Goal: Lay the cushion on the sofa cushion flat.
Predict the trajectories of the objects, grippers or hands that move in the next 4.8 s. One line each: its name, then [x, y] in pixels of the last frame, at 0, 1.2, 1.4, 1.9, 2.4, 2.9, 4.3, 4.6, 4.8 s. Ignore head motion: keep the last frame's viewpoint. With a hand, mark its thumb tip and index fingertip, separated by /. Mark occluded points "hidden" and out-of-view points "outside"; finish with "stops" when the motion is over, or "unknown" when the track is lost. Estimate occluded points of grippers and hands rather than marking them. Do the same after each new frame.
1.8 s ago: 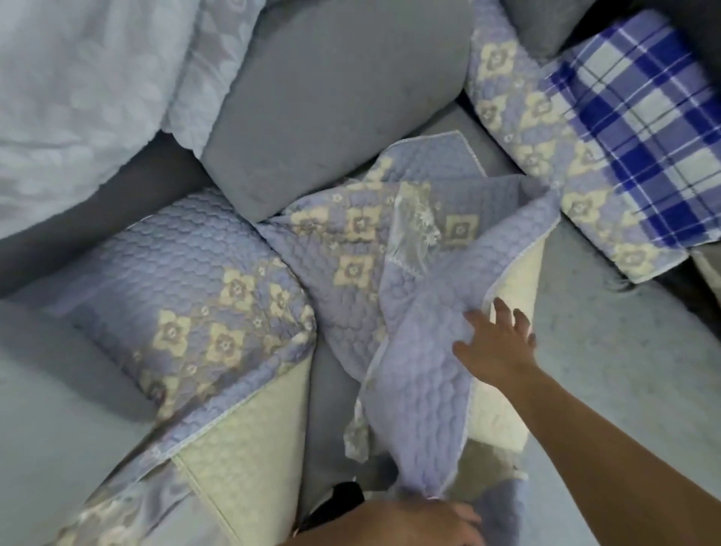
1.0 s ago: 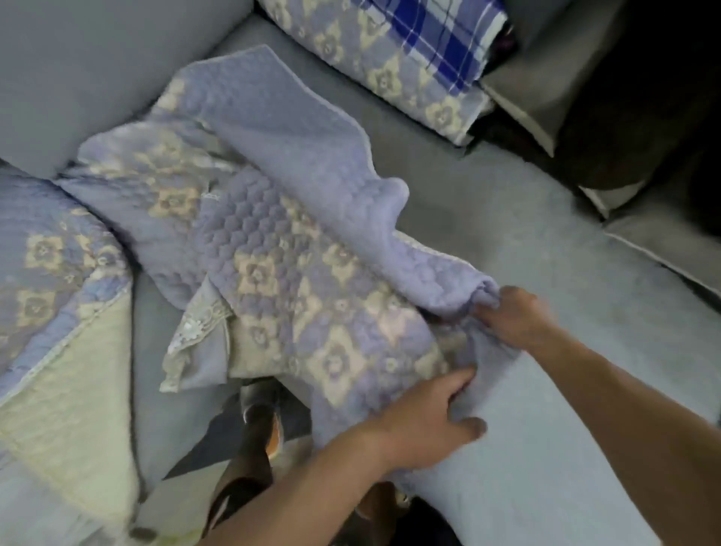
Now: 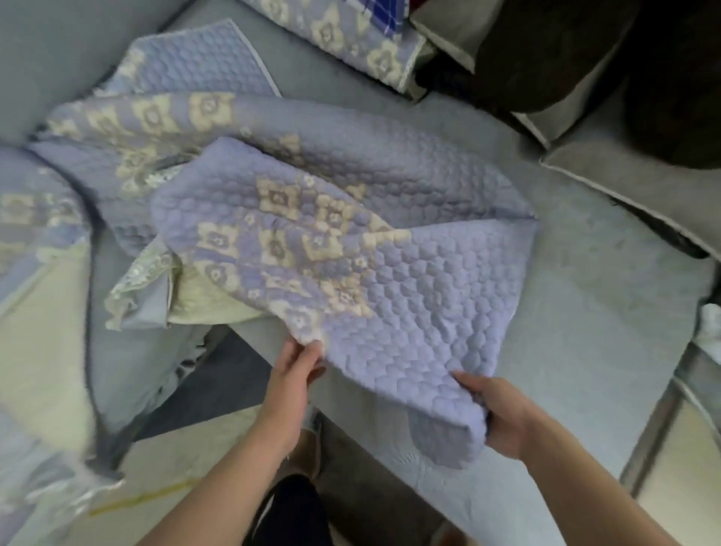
lavender floral quilted seat cover: [332, 231] [422, 303] [430, 305] [388, 282] [374, 291] [343, 265] [393, 275] [417, 265] [417, 265]
left hand: [328, 346]/[317, 320] outside outside [380, 541]/[350, 542] outside [477, 451]/[469, 414] [535, 438]/[519, 402] [276, 424]/[280, 416] unknown
right hand: [456, 379]/[440, 387] outside outside outside [593, 438]/[612, 410] [638, 357]/[663, 356] [595, 443]/[593, 392] [474, 348]/[469, 312] [320, 275]/[327, 272]

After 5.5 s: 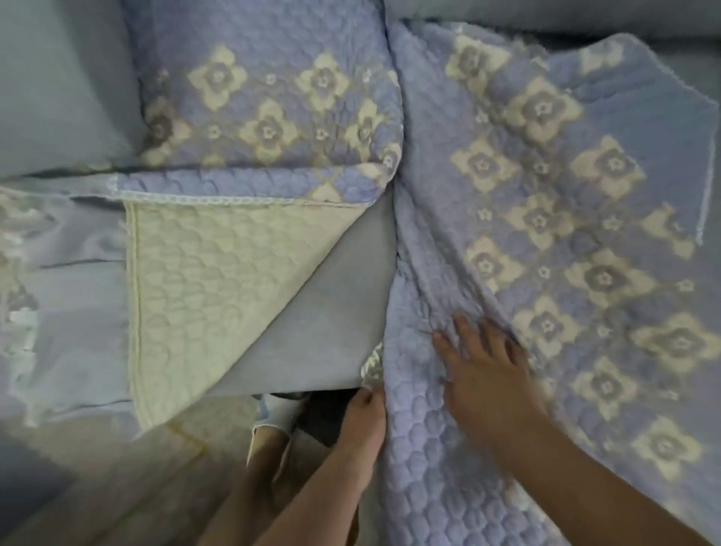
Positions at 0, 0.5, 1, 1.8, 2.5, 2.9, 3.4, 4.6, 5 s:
lavender floral quilted seat cover: [597, 383] [599, 288] [621, 289] [458, 251] stops
long gray back cushion: [563, 13] [563, 13] [563, 13] [563, 13] [563, 13] [563, 13] [563, 13] [563, 13] outside
left hand: [396, 390]/[399, 402] [377, 413]/[385, 423] [361, 393]/[360, 383] [351, 170]/[349, 132] outside outside unknown
right hand: [451, 400]/[449, 351] [398, 346]/[393, 311] [393, 351]/[399, 339] [502, 263]/[541, 230] outside outside outside outside outside

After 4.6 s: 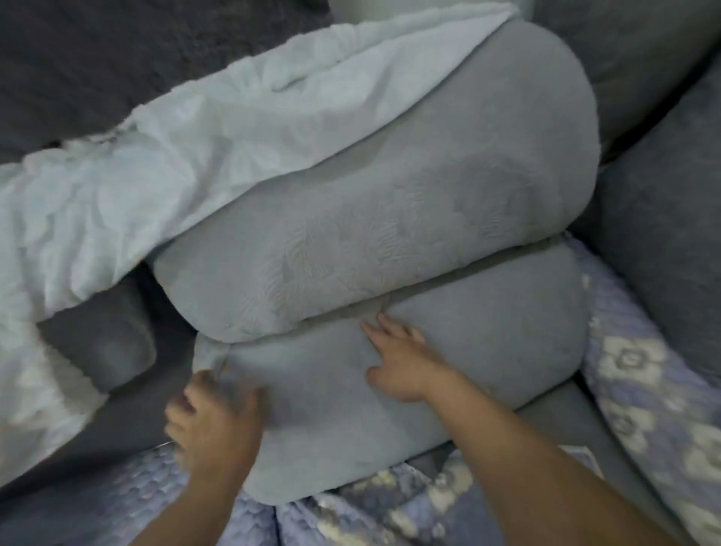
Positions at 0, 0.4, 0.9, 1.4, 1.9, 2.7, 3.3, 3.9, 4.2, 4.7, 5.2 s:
lavender floral quilted seat cover: [417, 507] [417, 507] [417, 507] [417, 507] [417, 507] [417, 507] [417, 507] [444, 542] [460, 486] [460, 469] [458, 459]
long gray back cushion: [400, 377] [402, 372] [408, 390] outside hidden hidden outside stops
left hand: [265, 384]/[216, 386] [266, 370]/[216, 385] [215, 425]/[207, 445] unknown
right hand: [378, 354]/[381, 312] [527, 251]/[545, 250] [611, 313]/[613, 324] [438, 509]/outside unknown

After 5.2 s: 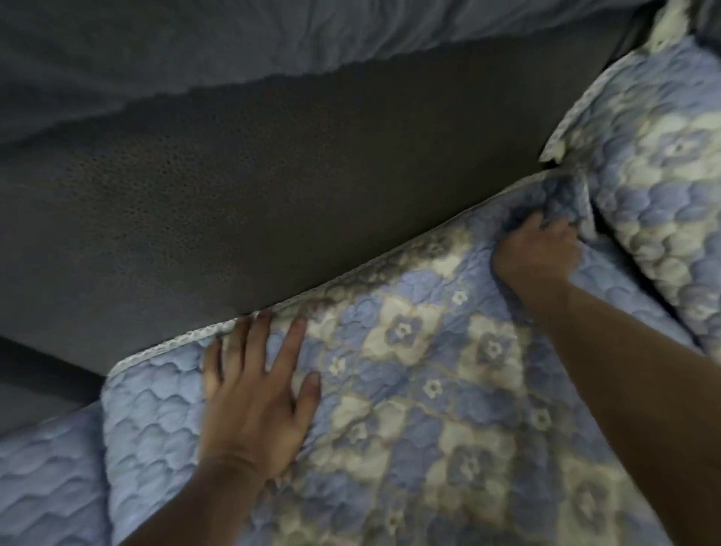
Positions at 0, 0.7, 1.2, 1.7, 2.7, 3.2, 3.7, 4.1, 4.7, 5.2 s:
lavender floral quilted seat cover: [439, 433] [396, 463] [402, 524] outside stops
lavender floral quilted cover with lace skirt: [51, 484] [51, 484] [51, 484] [51, 484] [51, 484] outside outside outside outside outside
left hand: [309, 371]/[292, 323] [164, 357]/[154, 355] [242, 431]/[213, 379] unknown
right hand: [504, 240]/[531, 219] [415, 285]/[441, 260] [312, 426]/[329, 368] outside unknown

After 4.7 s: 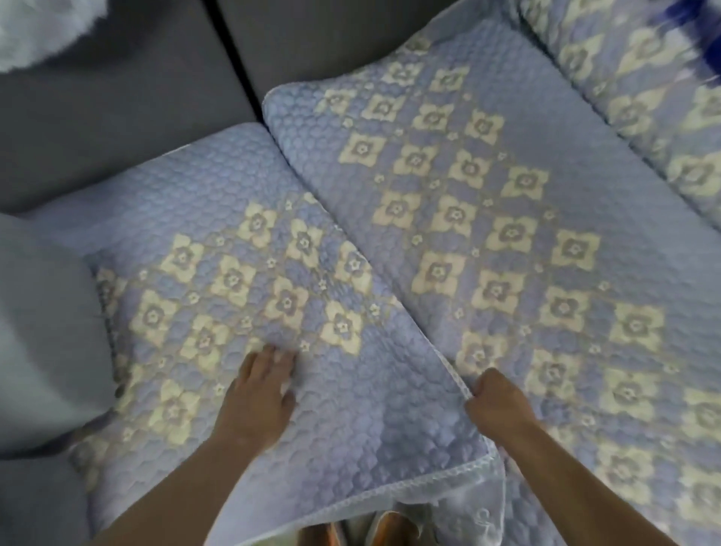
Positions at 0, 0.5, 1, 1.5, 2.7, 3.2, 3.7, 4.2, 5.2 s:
lavender floral quilted seat cover: [552, 310] [552, 310] [552, 310] [552, 310] [563, 330] [568, 319] [598, 345] [561, 304] [442, 179]
lavender floral quilted cover with lace skirt: [225, 338] [244, 339] [245, 318] [241, 318] [258, 312] [271, 285] stops
left hand: [297, 380]/[292, 346] [314, 273]/[329, 254] [337, 233]/[354, 237] [321, 219]/[321, 218] [359, 266]/[359, 261] [443, 297]/[441, 268] [522, 281]/[513, 251] [526, 258]/[519, 245] [382, 101]/[373, 82]
right hand: [472, 396]/[474, 385] [333, 375]/[360, 360] [378, 373]/[369, 351] [383, 350]/[384, 361] [578, 336]/[602, 339] [656, 334]/[654, 341] outside [605, 223]/[608, 220] [514, 65]/[524, 57]

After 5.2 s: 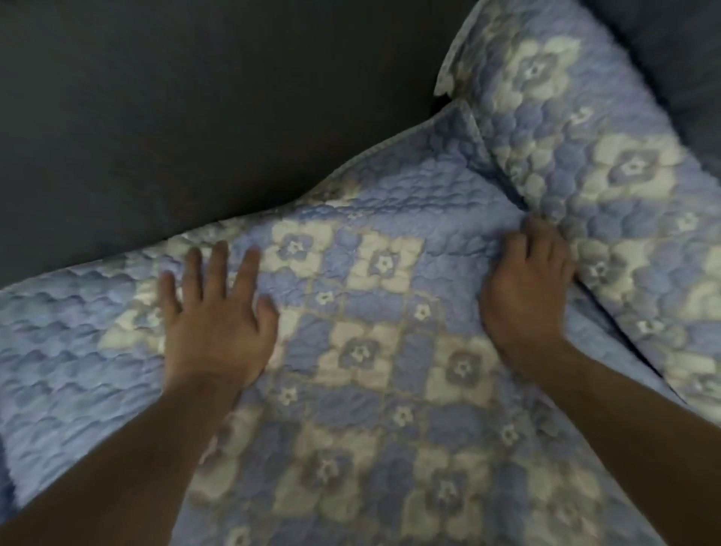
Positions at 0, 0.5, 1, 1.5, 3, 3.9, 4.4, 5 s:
lavender floral quilted seat cover: [383, 417] [347, 363] [343, 350] [358, 336] [363, 325] [377, 312] [376, 307] [417, 351]
left hand: [263, 299]/[247, 253] [263, 297]/[243, 252] [264, 305]/[244, 270] [268, 301]/[257, 258] [319, 192]/[307, 212] [317, 197]/[305, 221] [312, 198]/[299, 221] [322, 207]/[311, 210]
right hand: [500, 246]/[513, 231] [451, 177]/[483, 180] [407, 164]/[430, 142] [414, 129]/[431, 131] [356, 176]/[366, 187] [397, 161]/[406, 158] [422, 147]/[434, 156] [530, 254]/[554, 276]

